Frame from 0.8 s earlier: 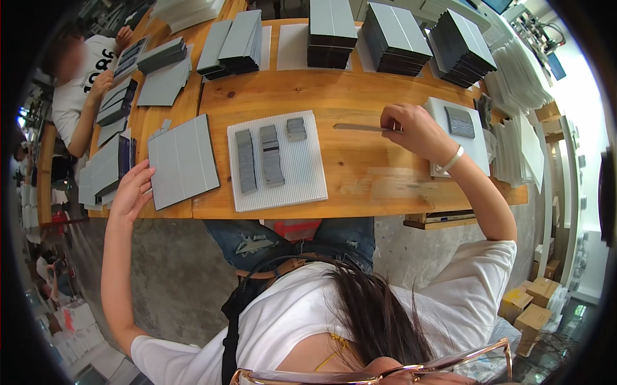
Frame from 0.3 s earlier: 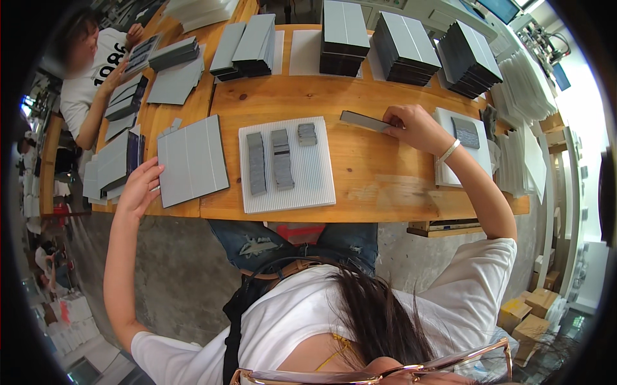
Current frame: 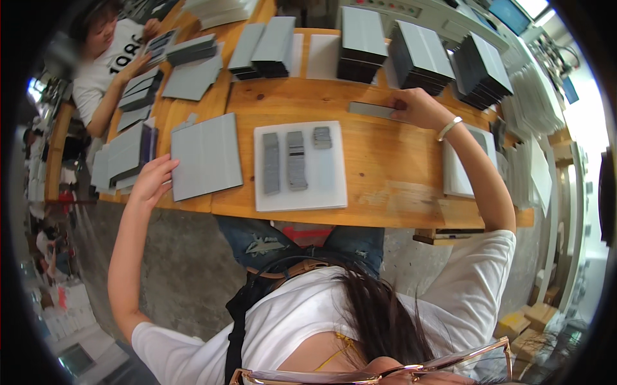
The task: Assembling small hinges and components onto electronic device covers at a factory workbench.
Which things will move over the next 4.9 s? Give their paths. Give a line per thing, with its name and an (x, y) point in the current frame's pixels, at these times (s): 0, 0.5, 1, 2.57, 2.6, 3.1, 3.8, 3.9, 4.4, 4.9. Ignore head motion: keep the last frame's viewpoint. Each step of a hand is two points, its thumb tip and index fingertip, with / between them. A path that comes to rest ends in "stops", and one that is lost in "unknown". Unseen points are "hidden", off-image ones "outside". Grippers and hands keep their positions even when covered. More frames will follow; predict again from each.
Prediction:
stack of square grey panels with white lines: (205, 157) (211, 155) (195, 142) (358, 86) (365, 88) (388, 119) (416, 194) (416, 199) (423, 210) (413, 207)
translucent square plastic sheet: hidden hidden hidden (186, 106) (191, 113) (213, 172) stops
left hand: (176, 160)/(178, 154) (184, 152)/(184, 148) (168, 153)/(165, 146) (158, 78)/(165, 67) (165, 92)/(169, 82) (188, 150)/(178, 136) (389, 191)/(381, 172) (389, 197)/(382, 174) (399, 184)/(408, 195) (400, 208)/(396, 188)
right hand: (396, 116)/(397, 107) (399, 111)/(394, 98) (252, 120)/(259, 94) (380, 98)/(363, 90) (386, 101)/(370, 92) (418, 129)/(405, 114) (436, 210)/(450, 195) (432, 214)/(445, 198) (453, 231)/(458, 199) (430, 213)/(444, 209)

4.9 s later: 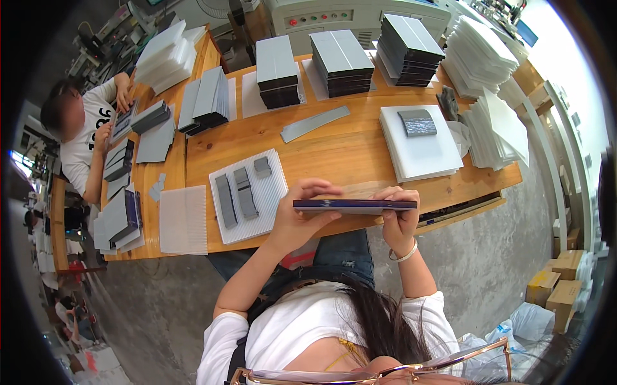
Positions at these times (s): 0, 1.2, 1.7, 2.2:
left hand: (339, 211)/(329, 194) (335, 216)/(332, 205) (337, 211)/(330, 203) (338, 216)/(351, 198)
right hand: (378, 206)/(390, 198) (361, 215)/(375, 203) stops

